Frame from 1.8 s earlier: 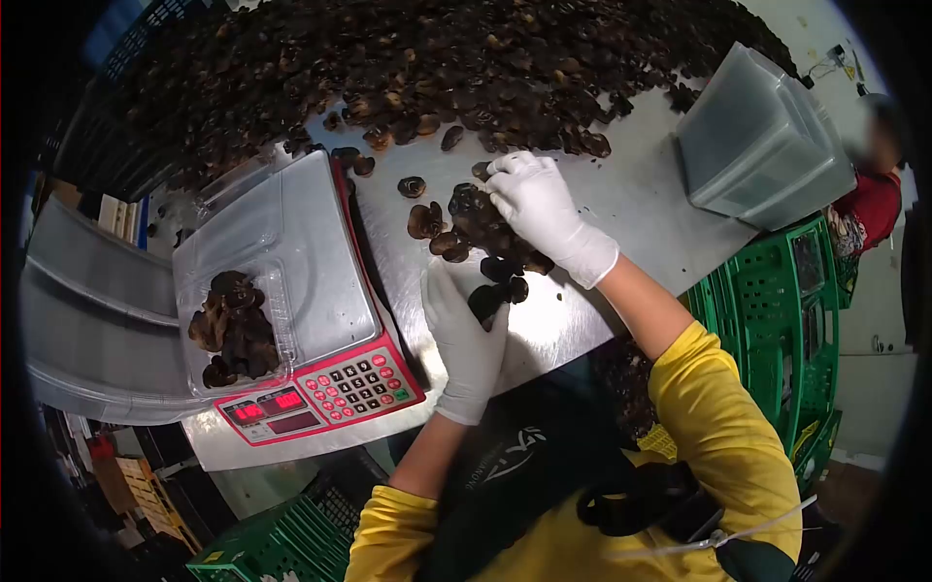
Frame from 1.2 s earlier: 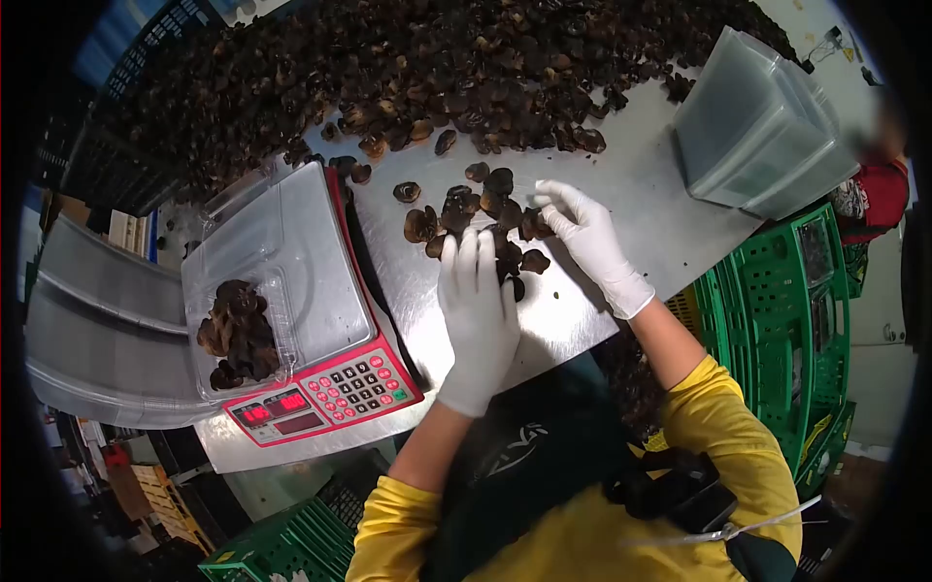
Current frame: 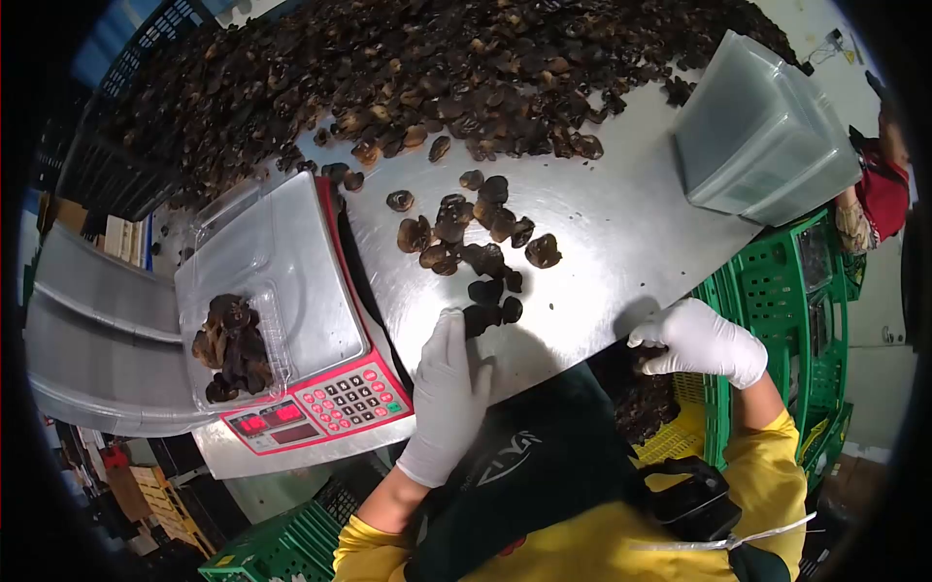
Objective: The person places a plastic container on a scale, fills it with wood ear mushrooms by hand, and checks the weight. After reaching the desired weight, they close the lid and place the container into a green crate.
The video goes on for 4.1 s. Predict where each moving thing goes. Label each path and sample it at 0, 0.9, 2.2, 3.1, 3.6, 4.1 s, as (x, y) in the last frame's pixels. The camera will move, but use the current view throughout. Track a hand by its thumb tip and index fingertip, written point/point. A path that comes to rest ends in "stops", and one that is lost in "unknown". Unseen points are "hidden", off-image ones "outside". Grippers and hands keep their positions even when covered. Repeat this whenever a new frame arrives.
handful of wood ear mushrooms: (488, 276) (492, 276) (227, 335) (244, 342) stops
left hand: (484, 364)/(460, 311) (485, 321)/(449, 237) (230, 385)/(174, 344) (487, 334)/(464, 298) (451, 259)/(434, 237) (480, 260)/(466, 245)
right hand: (639, 353)/(637, 340) (513, 320)/(505, 235) (238, 347)/(199, 308) (474, 229)/(475, 211) (490, 234)/(484, 231) (664, 342)/(659, 326)

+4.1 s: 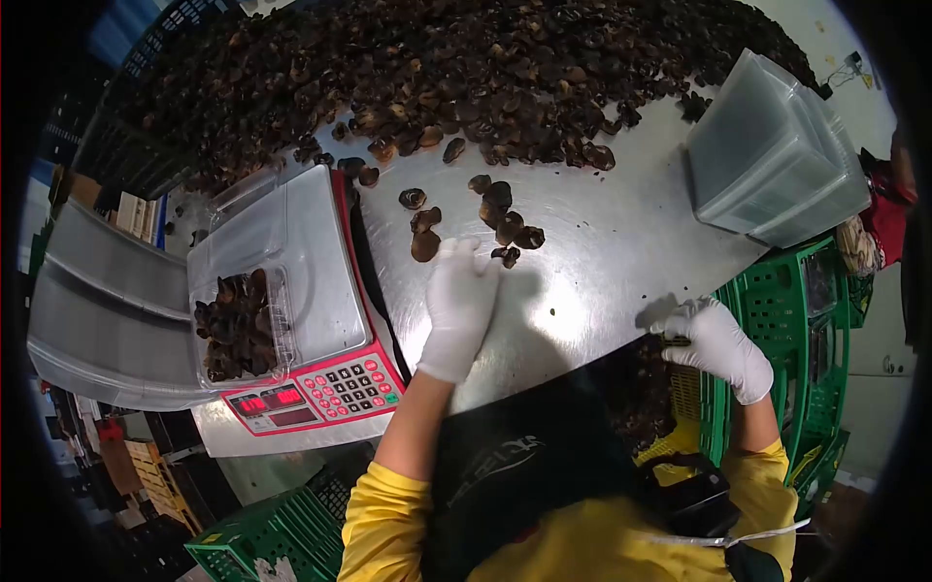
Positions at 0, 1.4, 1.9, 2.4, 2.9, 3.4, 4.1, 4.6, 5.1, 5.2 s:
clear plastic clamshell container: (242, 316) (242, 316) (242, 316) (242, 316) (242, 316) (242, 316) (223, 336) (243, 341) (250, 334) (251, 333)
handful of wood ear mushrooms: (249, 322) (249, 322) (249, 322) (249, 322) (249, 322) (249, 322) (227, 331) (253, 343) (262, 339) (262, 339)
small bunch of wood ear mushrooms: (511, 237) (481, 272) (200, 338) (201, 346) hidden hidden hidden hidden hidden hidden
few brown wood ear mushrooms: (494, 195) (492, 196) (388, 179) (222, 295) hidden hidden hidden hidden hidden hidden
left hand: (486, 262)/(474, 247) (474, 282)/(471, 260) (210, 346)/(185, 326) (186, 363)/(172, 348) (188, 372)/(185, 358) (166, 350)/(166, 334) (195, 378)/(169, 351) (234, 424)/(216, 385) (247, 424)/(216, 387) (252, 425)/(221, 388)
right hand: (661, 355)/(656, 339) (484, 195)/(478, 179) (360, 179)/(355, 177) (215, 324)/(196, 292) (290, 250)/(277, 224) (421, 253)/(405, 232) (302, 341)/(299, 329) (317, 361)/(311, 336) (339, 353)/(329, 324) (336, 350)/(326, 321)

